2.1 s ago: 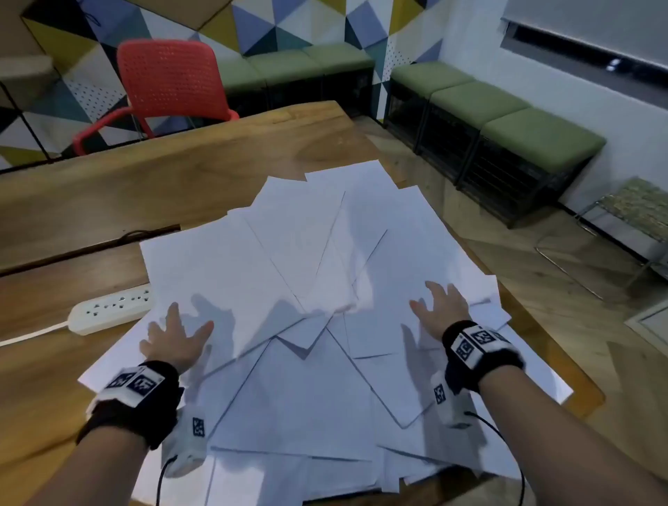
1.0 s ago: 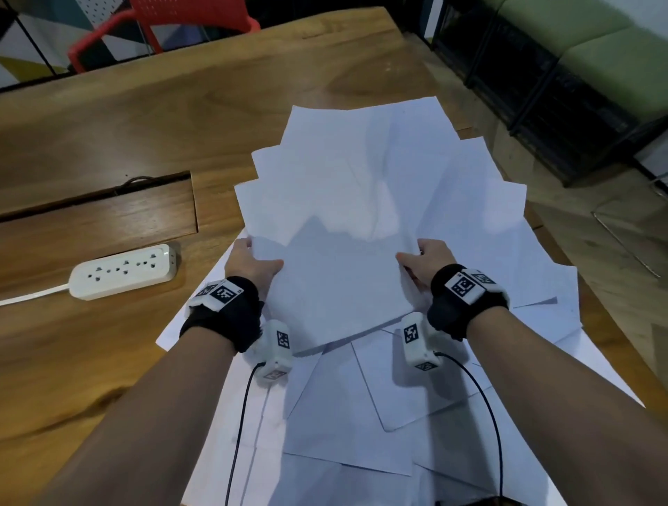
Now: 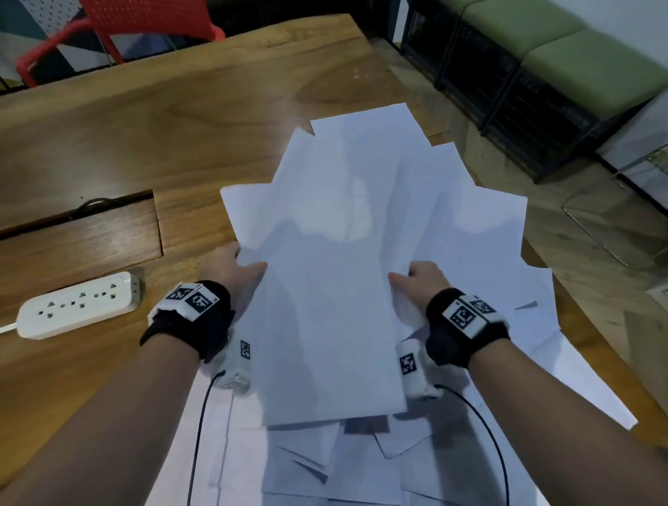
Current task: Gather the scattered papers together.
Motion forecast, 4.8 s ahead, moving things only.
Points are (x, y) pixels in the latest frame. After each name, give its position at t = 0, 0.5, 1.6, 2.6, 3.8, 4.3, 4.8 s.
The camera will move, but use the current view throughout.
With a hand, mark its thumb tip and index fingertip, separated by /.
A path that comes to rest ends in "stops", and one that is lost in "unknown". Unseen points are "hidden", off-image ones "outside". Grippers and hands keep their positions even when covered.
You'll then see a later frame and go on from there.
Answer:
white paper sheets: (339, 303) (352, 317) (346, 317) (350, 311) (356, 310) (359, 328) (349, 329)
left hand: (261, 262)/(257, 261) (271, 295)/(265, 278) (257, 305)/(258, 284) (282, 295)/(272, 264) (273, 284)/(263, 264) (241, 299)/(232, 300) (236, 261)/(224, 262)
right hand: (392, 271)/(402, 283) (477, 267)/(503, 266) (447, 277)/(441, 269) (433, 301)/(442, 310) (411, 300)/(410, 290) (435, 321)/(430, 299) (414, 333)/(406, 308)

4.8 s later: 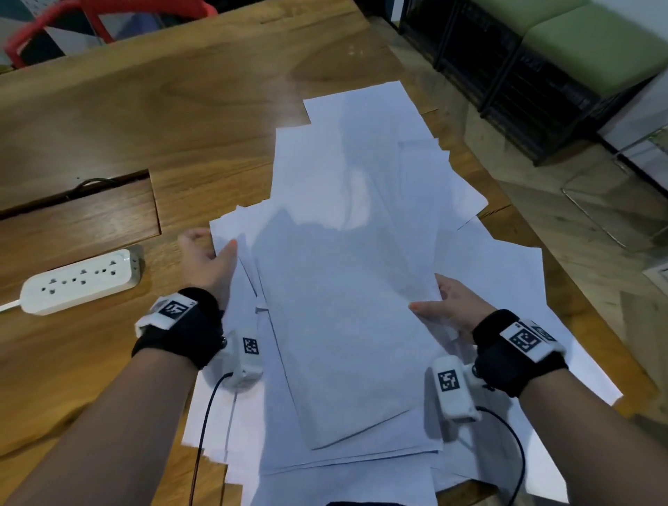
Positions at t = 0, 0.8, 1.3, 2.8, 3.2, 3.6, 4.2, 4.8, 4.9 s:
white paper sheets: (344, 303) (355, 304) (353, 295) (313, 302) (317, 302) (316, 307) (332, 321) (339, 330) (336, 332)
left hand: (233, 237)/(221, 238) (272, 278)/(263, 278) (274, 333)/(261, 330) (257, 295)/(256, 263) (253, 294)/(248, 262) (253, 290)/(248, 267) (267, 292)/(267, 280) (282, 287)/(280, 283) (274, 280)/(273, 278)
right hand: (408, 305)/(401, 281) (415, 300)/(408, 277) (410, 291)/(407, 273) (354, 220)/(362, 206) (340, 207)/(355, 228) (347, 277)/(358, 287) (429, 298)/(475, 264) (435, 320)/(442, 310) (447, 310)/(446, 306)

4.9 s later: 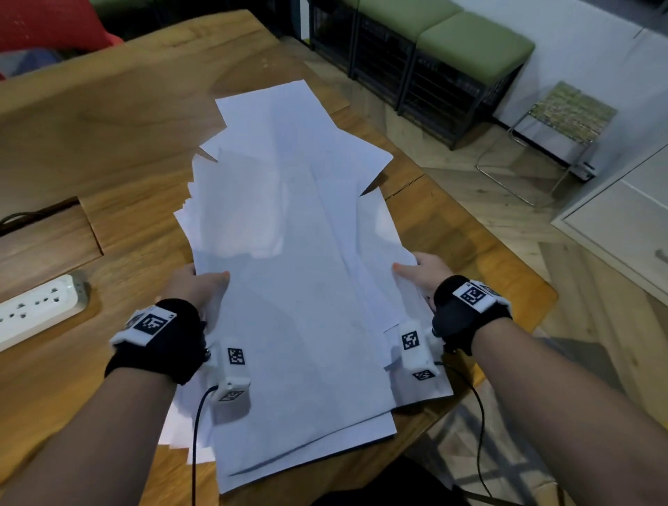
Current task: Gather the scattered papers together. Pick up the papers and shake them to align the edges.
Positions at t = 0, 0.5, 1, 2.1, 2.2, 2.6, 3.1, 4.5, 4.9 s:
white paper sheets: (297, 308) (287, 300) (285, 289) (290, 295) (293, 303) (304, 305) (295, 306) outside (248, 26)
left hand: (229, 272)/(228, 270) (215, 281)/(220, 279) (221, 298)/(224, 284) (219, 293)/(217, 282) (217, 294)/(217, 283) (244, 287)/(243, 272) (257, 277)/(248, 269) (186, 130)/(166, 120) (188, 151)/(161, 124)
right hand: (388, 266)/(388, 266) (398, 288)/(390, 283) (394, 225)/(387, 216) (385, 242)/(377, 233) (392, 266)/(384, 258) (363, 227)/(366, 237) (331, 279)/(326, 261) (360, 86)/(371, 50) (337, 140)/(348, 113)

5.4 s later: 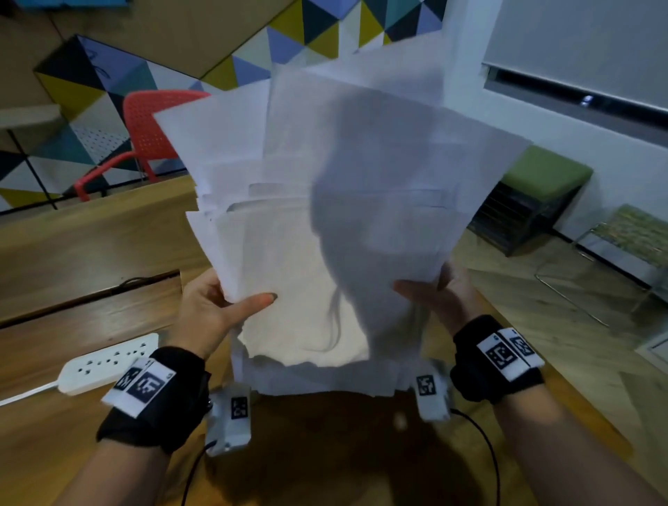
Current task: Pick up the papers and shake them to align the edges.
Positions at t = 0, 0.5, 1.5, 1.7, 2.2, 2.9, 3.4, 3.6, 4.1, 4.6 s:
white paper sheets: (334, 230) (330, 244) (358, 269) (363, 264) (341, 284) (348, 321) (358, 320) (352, 301) (362, 322) (363, 349)
left hand: (275, 299)/(262, 271) (293, 311)/(265, 262) (310, 304)/(294, 276) (309, 306)/(296, 289) (304, 325)/(297, 288) (303, 327)/(301, 290) (301, 328)/(295, 286) (306, 308)/(295, 293) (307, 333)/(283, 294) (299, 299)/(268, 212)
right hand: (389, 286)/(404, 260) (390, 301)/(395, 266) (407, 302)/(419, 270) (415, 302)/(420, 289) (400, 213)/(439, 120) (425, 241)/(426, 210) (415, 347)/(416, 289) (400, 319)/(406, 306) (418, 327)/(431, 303) (443, 307)/(459, 231)

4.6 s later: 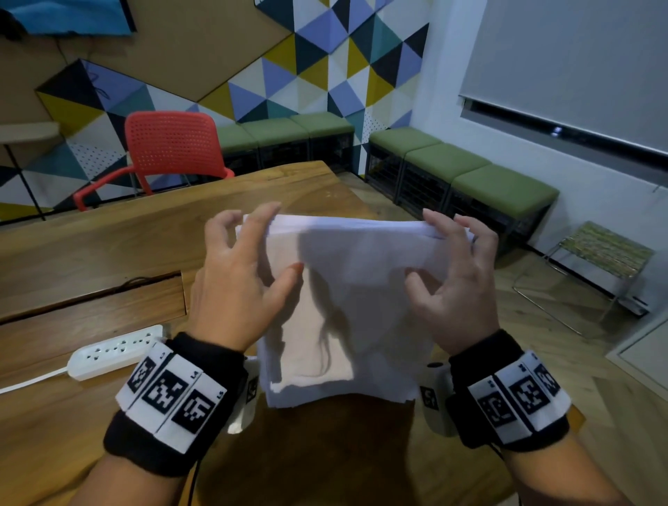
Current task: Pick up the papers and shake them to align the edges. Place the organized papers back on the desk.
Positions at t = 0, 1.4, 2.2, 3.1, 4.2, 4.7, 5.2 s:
white paper sheets: (350, 306) (352, 297) (335, 249) (351, 338) (348, 339) (349, 323) (350, 336)
left hand: (299, 268)/(277, 199) (309, 319)/(301, 303) (268, 284)/(271, 284) (273, 336)/(217, 285) (264, 319)/(271, 305) (275, 342)/(268, 329) (235, 286)/(226, 283)
right hand: (411, 273)/(422, 215) (390, 324)/(399, 309) (430, 322)/(423, 302) (441, 335)/(482, 289) (428, 304)/(429, 279) (413, 331)/(425, 327) (458, 280)/(477, 278)

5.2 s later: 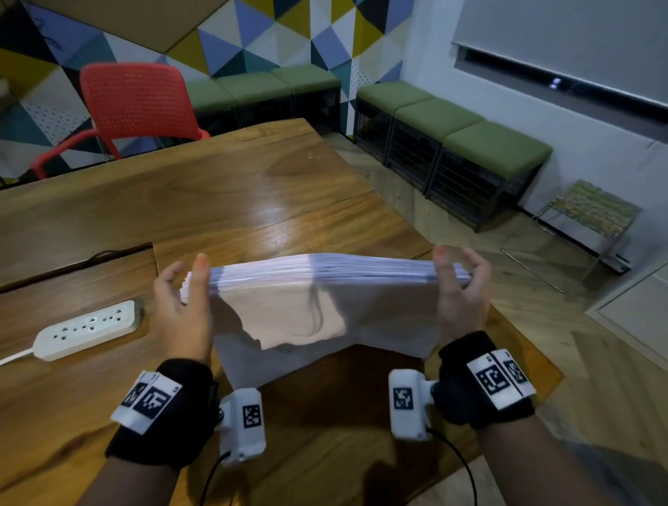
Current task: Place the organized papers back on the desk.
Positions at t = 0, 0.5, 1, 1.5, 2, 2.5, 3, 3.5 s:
white paper sheets: (326, 308) (321, 293) (330, 290) (331, 299) (320, 252) (319, 264) (324, 258) (323, 325)
left hand: (193, 258)/(190, 255) (224, 270)/(219, 259) (245, 306)/(236, 282) (251, 314)/(248, 313) (257, 217)/(182, 100) (280, 305)/(272, 292) (287, 312)/(277, 303) (290, 345)/(289, 342)
right hand: (441, 245)/(463, 242) (419, 258)/(430, 238) (411, 302)/(418, 274) (404, 318)/(421, 285) (376, 265)/(369, 257) (351, 309)/(357, 303) (352, 312)/(361, 308) (356, 345)/(361, 337)

